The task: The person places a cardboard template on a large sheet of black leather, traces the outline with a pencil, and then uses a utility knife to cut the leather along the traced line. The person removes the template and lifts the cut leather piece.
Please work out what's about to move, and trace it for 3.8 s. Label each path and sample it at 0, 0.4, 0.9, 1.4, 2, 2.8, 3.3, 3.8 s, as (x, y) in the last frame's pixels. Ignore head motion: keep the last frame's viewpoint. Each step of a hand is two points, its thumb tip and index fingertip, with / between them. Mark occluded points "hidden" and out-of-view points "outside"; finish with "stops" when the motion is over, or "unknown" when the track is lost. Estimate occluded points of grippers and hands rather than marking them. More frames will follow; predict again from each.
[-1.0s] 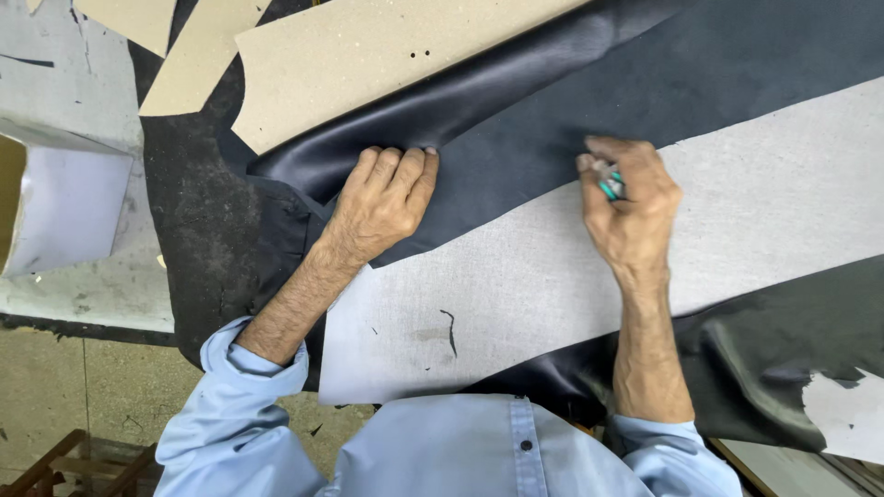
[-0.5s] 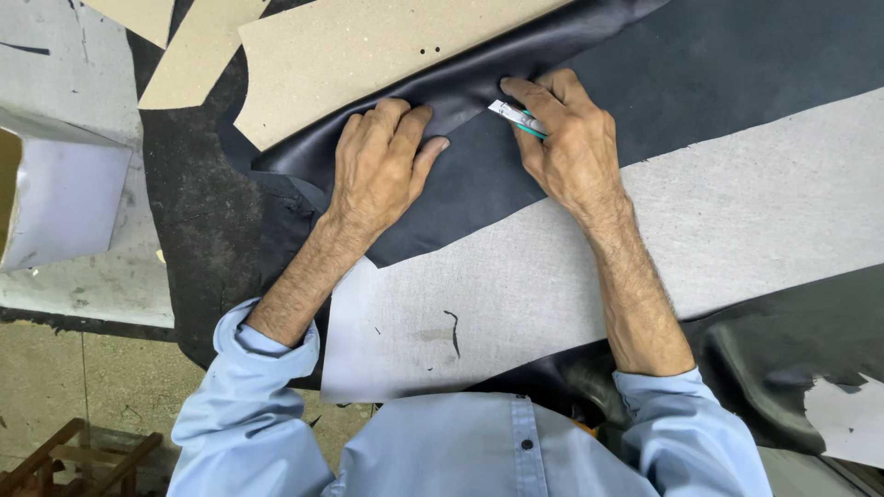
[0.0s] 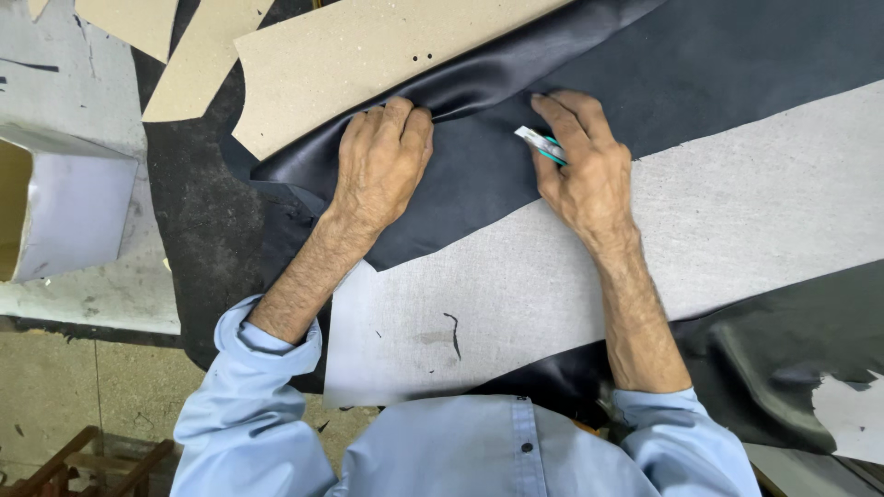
teal utility knife: (544, 146) (687, 204) (655, 215) (798, 158) (758, 214) (883, 394) outside (814, 303)
cut dark leather panel: (580, 97) (555, 103) (522, 100) (548, 94) hidden hidden hidden hidden
long cardboard template: (398, 57) (398, 57) outside outside hidden hidden hidden hidden
large ragged black leather offcut: (753, 345) (753, 345) (753, 345) (753, 345) (753, 345) (740, 350) (615, 299) (569, 255)
left hand: (425, 124)/(415, 113) (319, 33)/outside (269, 185)/(243, 155) (184, 177)/(197, 149) (462, 166)/(453, 137) (536, 368)/(524, 347) (421, 264)/(401, 250) (388, 225)/(321, 173)
right hand: (536, 137)/(538, 101) (666, 177)/(690, 156) (655, 179)/(641, 161) (781, 116)/(762, 145) (741, 186)/(767, 162) (863, 377)/outside (850, 306)/outside (779, 296)/(795, 299)

